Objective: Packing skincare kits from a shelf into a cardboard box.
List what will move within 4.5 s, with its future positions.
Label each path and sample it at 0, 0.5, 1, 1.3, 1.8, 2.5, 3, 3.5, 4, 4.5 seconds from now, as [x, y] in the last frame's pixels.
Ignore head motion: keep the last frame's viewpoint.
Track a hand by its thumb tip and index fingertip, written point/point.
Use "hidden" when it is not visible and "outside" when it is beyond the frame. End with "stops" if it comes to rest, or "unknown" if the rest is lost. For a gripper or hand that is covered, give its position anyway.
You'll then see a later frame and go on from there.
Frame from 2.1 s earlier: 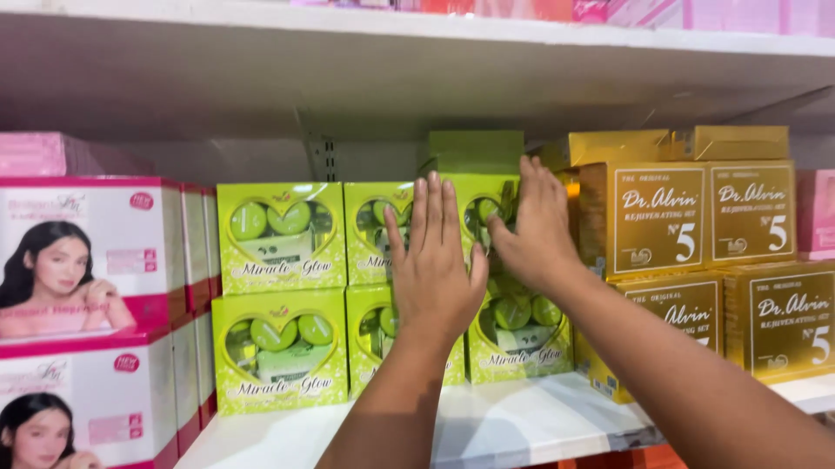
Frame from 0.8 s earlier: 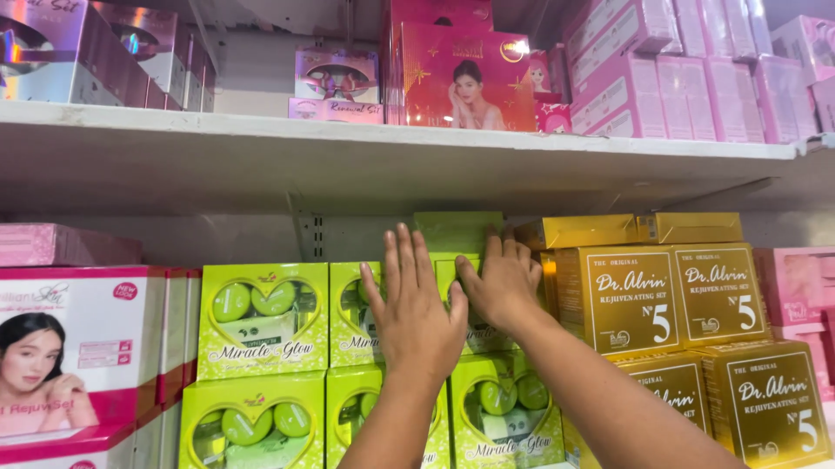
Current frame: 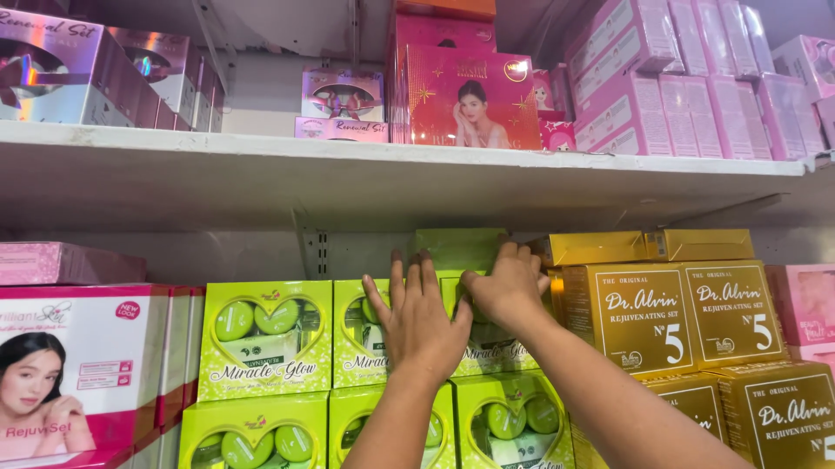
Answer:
pair of green Miracle Glow kit boxes: [461, 250] [459, 258] [454, 248] [452, 246] [454, 259] [442, 270] [416, 296] [397, 357] [374, 449] outside
left hand: [465, 301]/[418, 255] [466, 304]/[420, 252] [480, 300]/[425, 248] [464, 288]/[408, 238] [451, 292]/[395, 245] [395, 267]/[376, 249] [359, 336]/[345, 270] [336, 439]/[314, 338] outside/[272, 398] outside/[197, 453]
right hand: [466, 277]/[508, 243] [463, 291]/[511, 240] [470, 277]/[501, 239] [479, 264]/[496, 225] [485, 236]/[496, 231] [480, 265]/[502, 242] [459, 340]/[494, 304] [452, 432]/[491, 355] outside/[472, 416] outside

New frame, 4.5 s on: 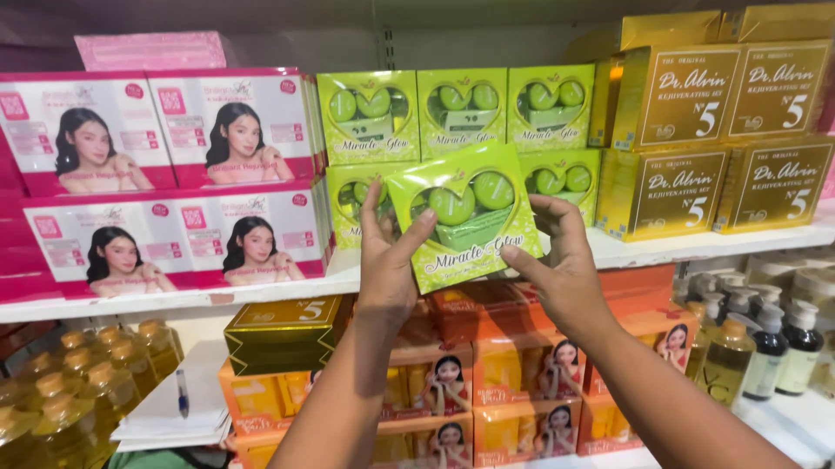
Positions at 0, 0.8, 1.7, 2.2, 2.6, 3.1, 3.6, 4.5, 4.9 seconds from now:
pair of green Miracle Glow kit boxes: [465, 218] [569, 338] outside outside outside outside outside outside outside
left hand: [430, 217]/[379, 178] [530, 373]/[463, 269] outside outside outside outside outside outside outside
right hand: [504, 252]/[530, 202] [610, 371]/[587, 273] outside outside outside outside outside outside outside

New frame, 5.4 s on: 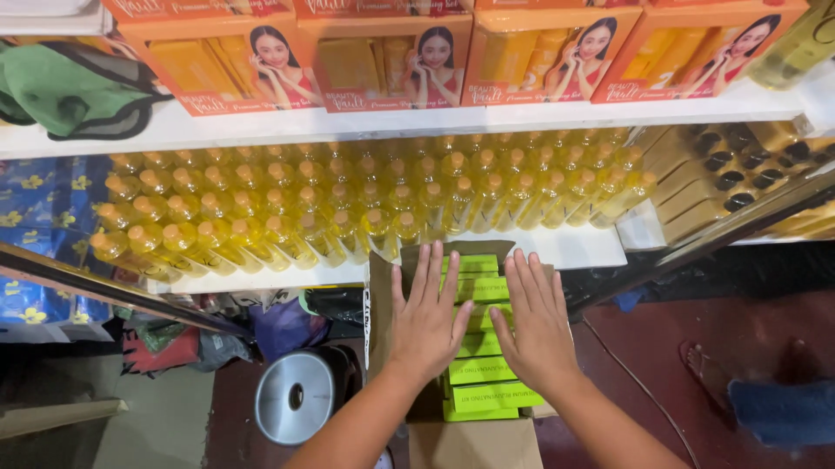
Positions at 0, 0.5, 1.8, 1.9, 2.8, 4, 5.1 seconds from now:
left hand: [470, 304]/[453, 253] [471, 299]/[453, 246] [505, 117]/outside [538, 65]/outside unknown
right hand: [493, 310]/[513, 258] [485, 308]/[501, 250] [555, 113]/outside [582, 68]/outside unknown

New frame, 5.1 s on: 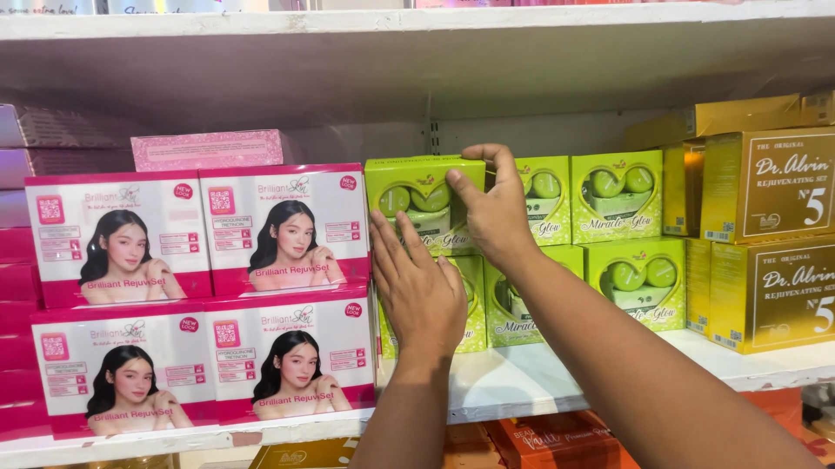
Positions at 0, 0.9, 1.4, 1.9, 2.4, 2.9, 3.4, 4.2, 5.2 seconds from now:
stack of green Miracle Glow kit boxes: [425, 208] [515, 203] [513, 203] [528, 202] [526, 206] [517, 201] [500, 195] [497, 199] [512, 197]
green Miracle Glow kit box: [616, 197] [616, 197] [616, 197] [616, 197] [616, 197] [616, 197] [616, 197] [608, 198] [577, 200]
left hand: [441, 258]/[395, 214] [499, 281]/[479, 223] [492, 215]/[449, 204] [508, 222]/[468, 201] [508, 211]/[461, 193] [499, 198]/[446, 186] [485, 198]/[433, 189] [481, 199]/[435, 193] [479, 202]/[447, 193]
right hand: [451, 173]/[465, 154] [538, 187]/[574, 161] [548, 204]/[569, 179] [560, 203]/[581, 178] [558, 206]/[580, 183] [556, 201]/[569, 174] [566, 217]/[593, 191] [554, 217]/[645, 180] [568, 214]/[619, 190]

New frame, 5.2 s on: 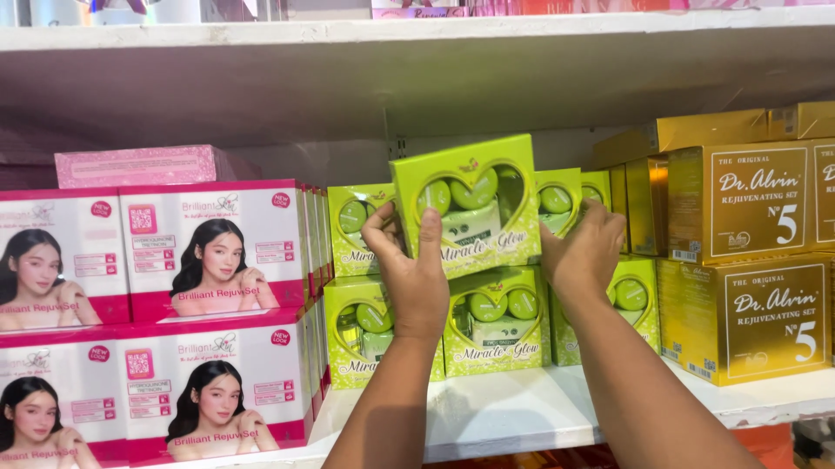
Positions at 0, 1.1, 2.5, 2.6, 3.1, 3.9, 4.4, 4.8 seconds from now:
stack of green Miracle Glow kit boxes: [467, 208] [498, 221] [533, 331] [523, 337] [514, 355] [513, 359] [540, 366] outside
green Miracle Glow kit box: [548, 211] [490, 204] [523, 260] [514, 269] [498, 288] [493, 281] [524, 277] [762, 353]
left hand: [430, 214]/[398, 205] [473, 219]/[420, 204] [487, 342]/[425, 285] [476, 337]/[420, 299] [479, 328]/[395, 297] [477, 332]/[413, 294] [488, 334]/[412, 294] outside/[470, 333]
right hand: [539, 226]/[592, 200] [536, 189]/[535, 181] [575, 312]/[568, 282] [566, 315]/[561, 287] [559, 323]/[557, 281] [593, 286]/[542, 279] [604, 310]/[575, 274] outside/[720, 336]

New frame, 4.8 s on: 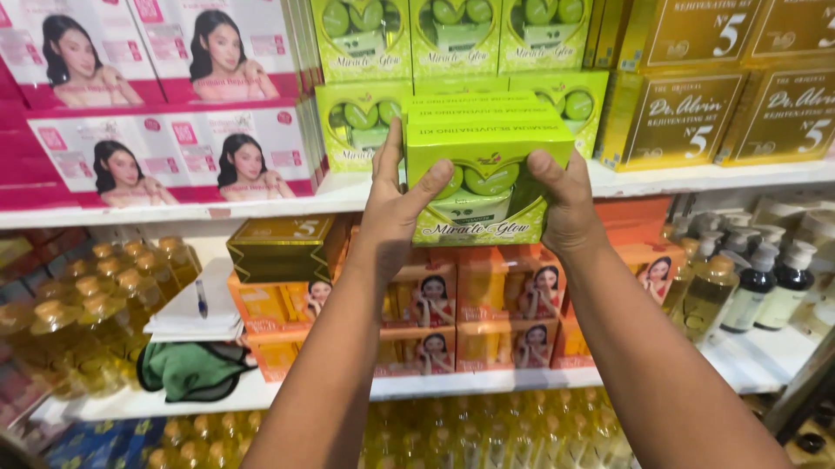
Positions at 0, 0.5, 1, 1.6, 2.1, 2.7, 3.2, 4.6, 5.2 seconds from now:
stack of green Miracle Glow kit boxes: [485, 180] [557, 355] [556, 440] outside outside outside outside outside outside
green Miracle Glow kit box: [478, 107] [541, 289] [538, 378] [481, 464] outside outside outside outside outside
left hand: [449, 166]/[395, 119] [539, 382]/[469, 281] outside/[468, 367] outside/[422, 442] outside/[428, 463] outside outside outside outside
right hand: [541, 155]/[516, 119] [620, 364]/[577, 282] outside/[580, 362] outside/[525, 444] outside outside outside outside outside

